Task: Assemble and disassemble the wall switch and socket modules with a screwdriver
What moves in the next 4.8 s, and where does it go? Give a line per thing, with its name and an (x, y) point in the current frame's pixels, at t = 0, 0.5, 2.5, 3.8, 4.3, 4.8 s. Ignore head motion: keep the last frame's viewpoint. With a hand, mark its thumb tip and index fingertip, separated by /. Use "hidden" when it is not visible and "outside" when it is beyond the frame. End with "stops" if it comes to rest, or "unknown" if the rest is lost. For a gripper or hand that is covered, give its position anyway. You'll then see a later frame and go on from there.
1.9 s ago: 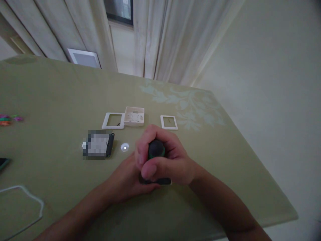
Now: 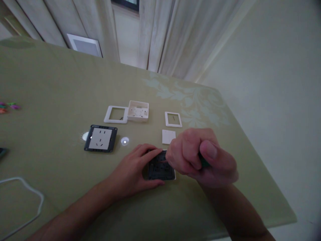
green-handled screwdriver: (203, 161) (195, 166) (187, 161) (172, 155) (178, 146) (188, 145)
dark grey switch module: (161, 166) (159, 167) (160, 164) hidden (161, 165) (160, 156)
white mounting box: (164, 177) hidden (161, 176) hidden (164, 177) (158, 166)
right hand: (203, 143)/(202, 170) (206, 156)/(190, 178) (219, 140)/(203, 169) (172, 162)/(160, 142) (183, 154)/(173, 114) unknown

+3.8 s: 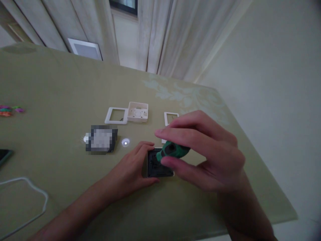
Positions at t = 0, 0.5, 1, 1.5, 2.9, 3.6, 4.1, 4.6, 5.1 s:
green-handled screwdriver: (169, 151) (174, 142) (183, 141) (193, 140) (175, 132) (177, 137) (179, 138) (192, 139) (182, 138)
dark grey switch module: hidden (161, 164) (160, 155) (164, 162) (127, 159) (131, 163) (130, 161) (138, 160) (135, 164)
white mounting box: hidden (162, 175) (162, 164) stops
right hand: (169, 158)/(157, 139) (180, 151)/(167, 113) unknown

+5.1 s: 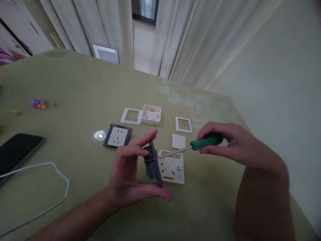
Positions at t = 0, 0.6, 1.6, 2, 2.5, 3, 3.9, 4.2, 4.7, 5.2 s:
green-handled screwdriver: (197, 145) (192, 146) (192, 141) (171, 145) (198, 155) (190, 164) (188, 164) (187, 164) (189, 161) (222, 145)
dark grey switch module: (153, 163) (155, 165) (148, 155) (150, 165) (175, 164) (173, 167) (170, 168) stops
white mounting box: (171, 167) (171, 167) (171, 167) (171, 167) (171, 167) (171, 171) (170, 180) stops
left hand: (171, 204)/(149, 153) (172, 205)/(149, 162) (164, 182)/(141, 138) (159, 200)/(140, 152) (164, 176)/(172, 145) (164, 178)/(170, 153) (159, 182)/(169, 153) (157, 179)/(169, 155) (155, 178)/(165, 155) (161, 180)/(169, 152)
right hand: (199, 152)/(199, 143) (195, 149)/(191, 147) (183, 152)/(198, 148) (156, 159)/(152, 154) (186, 162)/(182, 152) (178, 190)/(177, 151) (174, 188)/(174, 153) (174, 188)/(173, 151) (177, 183)/(176, 150) (212, 148)/(235, 129)

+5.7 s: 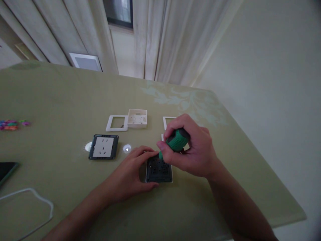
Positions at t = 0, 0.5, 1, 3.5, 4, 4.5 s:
green-handled screwdriver: (174, 144) (174, 142) (172, 142) (158, 158) (156, 170) (159, 162)
right hand: (158, 146)/(168, 138) (158, 145)/(167, 137) (157, 145)/(166, 138) (157, 167)/(150, 151) (154, 182)/(138, 160) (152, 174)/(143, 154)

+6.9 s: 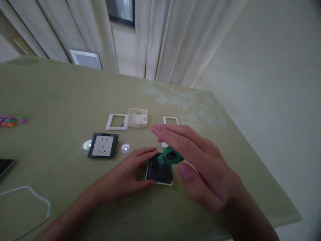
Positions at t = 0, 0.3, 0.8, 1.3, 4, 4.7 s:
green-handled screwdriver: (168, 157) (167, 159) (166, 162) (169, 165) (168, 162) (165, 164)
right hand: (170, 168)/(154, 138) (164, 178)/(156, 143) (158, 176)/(153, 141) (164, 173)/(156, 142) (160, 174)/(156, 150) (157, 172)/(155, 153)

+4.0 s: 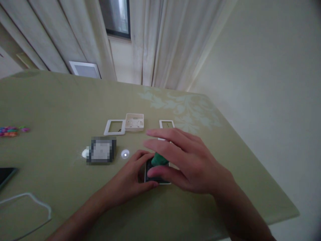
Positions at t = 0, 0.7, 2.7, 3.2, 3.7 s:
green-handled screwdriver: (159, 159) (157, 161) hidden (180, 152) (175, 162)
dark grey switch module: (155, 170) (153, 167) (156, 176) (159, 178) (157, 181)
white mounting box: (159, 183) (157, 181) (164, 180) (165, 185) (166, 188)
left hand: (156, 181)/(159, 160) (154, 177)/(157, 158) (159, 187)/(164, 164) (160, 187)/(167, 163) (158, 185)/(170, 163)

